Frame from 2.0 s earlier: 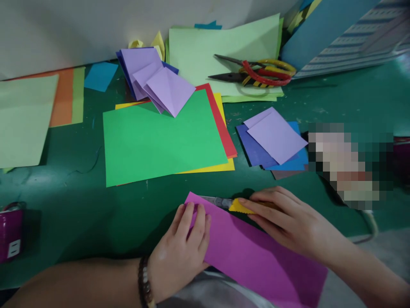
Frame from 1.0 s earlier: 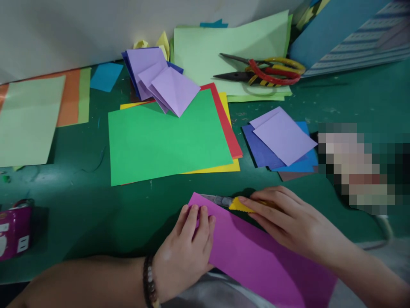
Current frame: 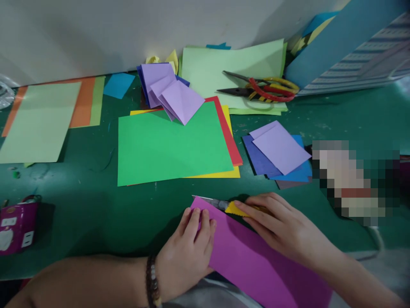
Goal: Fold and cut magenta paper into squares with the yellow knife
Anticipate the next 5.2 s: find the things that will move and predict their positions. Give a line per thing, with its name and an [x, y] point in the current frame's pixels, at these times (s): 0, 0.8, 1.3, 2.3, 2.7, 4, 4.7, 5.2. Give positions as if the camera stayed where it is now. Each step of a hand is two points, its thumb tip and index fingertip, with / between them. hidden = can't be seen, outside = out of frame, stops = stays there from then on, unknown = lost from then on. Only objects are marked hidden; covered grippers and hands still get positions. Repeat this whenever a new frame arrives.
yellow utility knife: [238, 209] [251, 185] stops
magenta paper strip: [258, 261] [271, 242] [195, 206] [195, 188] [184, 215] [171, 221] stops
magenta paper strip: hidden hidden hidden [185, 136] [187, 145] stops
left hand: [217, 266]/[215, 223] [197, 234]/[194, 215] [159, 195]/[154, 193] [133, 168]/[131, 161] [152, 193]/[151, 188] [213, 257]/[222, 231] [216, 254]/[225, 231] [211, 250]/[223, 228]
right hand: [253, 217]/[234, 205] [395, 203]/[335, 179] [276, 178]/[268, 163] [294, 164]/[287, 137] [264, 215]/[246, 206] [250, 231]/[249, 221] [235, 241]/[224, 221] [232, 240]/[222, 218]

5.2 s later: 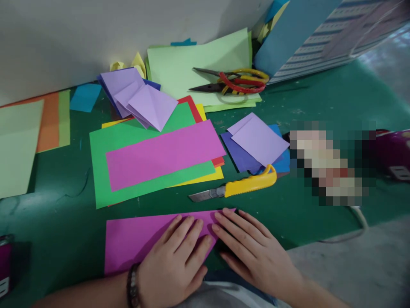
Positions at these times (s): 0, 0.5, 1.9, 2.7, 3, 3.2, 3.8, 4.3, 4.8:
magenta paper strip: [157, 237] [158, 237] [159, 233] [160, 231] [160, 231] [160, 230] [161, 228] [160, 231] [159, 236]
left hand: [203, 265]/[212, 239] [206, 265]/[211, 238] [208, 261]/[214, 236] [209, 259]/[212, 235] [210, 259]/[213, 235] [209, 259]/[213, 235] [210, 259]/[213, 234] [209, 260]/[214, 235] [207, 263]/[213, 236]
right hand: [224, 248]/[210, 228] [224, 249]/[209, 229] [225, 244]/[217, 227] [224, 247]/[217, 227] [239, 246]/[232, 223] [240, 243]/[231, 223] [245, 228]/[237, 213] [235, 233]/[223, 222] [232, 234]/[221, 225]

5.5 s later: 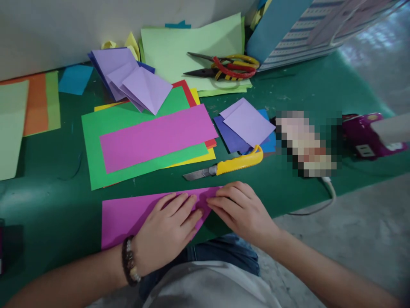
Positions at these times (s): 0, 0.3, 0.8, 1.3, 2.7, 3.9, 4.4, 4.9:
left hand: [198, 227]/[204, 213] [199, 228]/[201, 208] [197, 230]/[200, 209] [193, 235]/[202, 211] [197, 234]/[203, 210] stops
right hand: [211, 203]/[208, 202] [211, 209]/[206, 209] [207, 220]/[203, 225] [202, 232]/[198, 237] [212, 217]/[209, 216] [237, 181]/[236, 190] [234, 180]/[231, 183] [222, 195]/[221, 200]

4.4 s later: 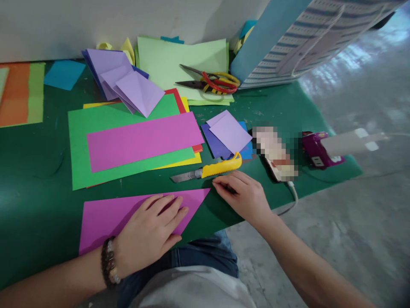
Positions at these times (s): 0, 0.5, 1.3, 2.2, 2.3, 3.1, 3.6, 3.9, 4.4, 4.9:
magenta paper strip: [133, 215] [134, 214] [136, 217] [133, 216] [133, 217] [126, 227] [123, 235] [109, 235] [175, 210] [176, 209]
left hand: [182, 235]/[188, 211] [183, 237]/[192, 209] [184, 259]/[188, 211] [187, 257]/[189, 213] [185, 247]/[188, 214] [165, 215]/[178, 202] [159, 224]/[180, 210] [171, 260]/[183, 245] [183, 259]/[173, 234] [167, 242]/[171, 240]
right hand: [218, 183]/[215, 186] [207, 197]/[205, 202] [191, 225]/[190, 232] [206, 204]/[208, 190] [206, 202]/[209, 188] [210, 207]/[201, 193] [206, 232]/[188, 231] [212, 264]/[194, 274] [214, 239]/[202, 239] [207, 234]/[194, 228]

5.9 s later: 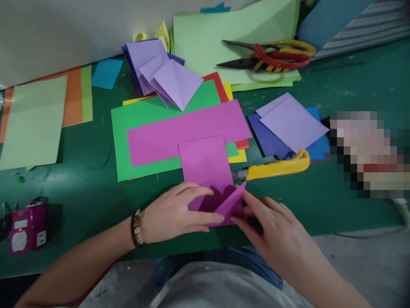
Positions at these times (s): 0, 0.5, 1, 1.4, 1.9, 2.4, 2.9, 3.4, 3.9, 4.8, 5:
magenta paper strip: [210, 181] [208, 179] [208, 178] [207, 177] [200, 178] [196, 178] [197, 178] [197, 179] [197, 183] [194, 182] [194, 183]
left hand: [209, 226]/[221, 219] [202, 228]/[214, 212] [199, 229]/[215, 209] [198, 225]/[218, 206] [198, 229]/[212, 209] [197, 232]/[210, 201] [197, 232]/[211, 202] [197, 231]/[212, 199] [199, 235]/[213, 194] [198, 236]/[216, 196] [198, 235]/[217, 200]
right hand: [238, 214]/[234, 192] [237, 212]/[232, 185] [237, 214]/[232, 191] [236, 205]/[228, 189] [232, 198]/[223, 183] [230, 198]/[219, 182] [232, 198]/[219, 180] [231, 197]/[218, 180] [239, 193]/[232, 177] [228, 210]/[224, 208] [221, 214]/[223, 210]

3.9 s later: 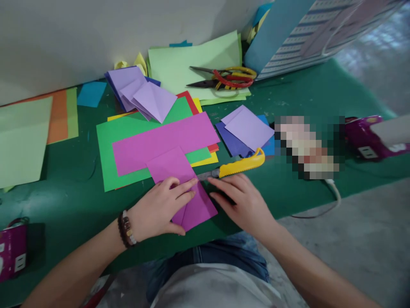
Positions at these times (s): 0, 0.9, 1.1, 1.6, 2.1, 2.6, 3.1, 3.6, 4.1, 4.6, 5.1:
left hand: [186, 235]/[195, 195] [184, 236]/[198, 197] [185, 235]/[198, 200] [186, 235]/[202, 200] [189, 230]/[202, 201] [189, 229]/[204, 200] [189, 228]/[203, 201] [185, 216]/[203, 202] [186, 223]/[203, 202] [188, 233]/[202, 200] [186, 234]/[202, 200]
right hand: [215, 191]/[207, 178] [206, 207]/[204, 206] [202, 212]/[205, 208] [219, 211]/[215, 210] [211, 205]/[209, 200] [206, 218]/[208, 224] [197, 226]/[199, 234] [189, 233]/[193, 244] [207, 223]/[206, 225] [196, 228]/[199, 239] [205, 222]/[207, 234]

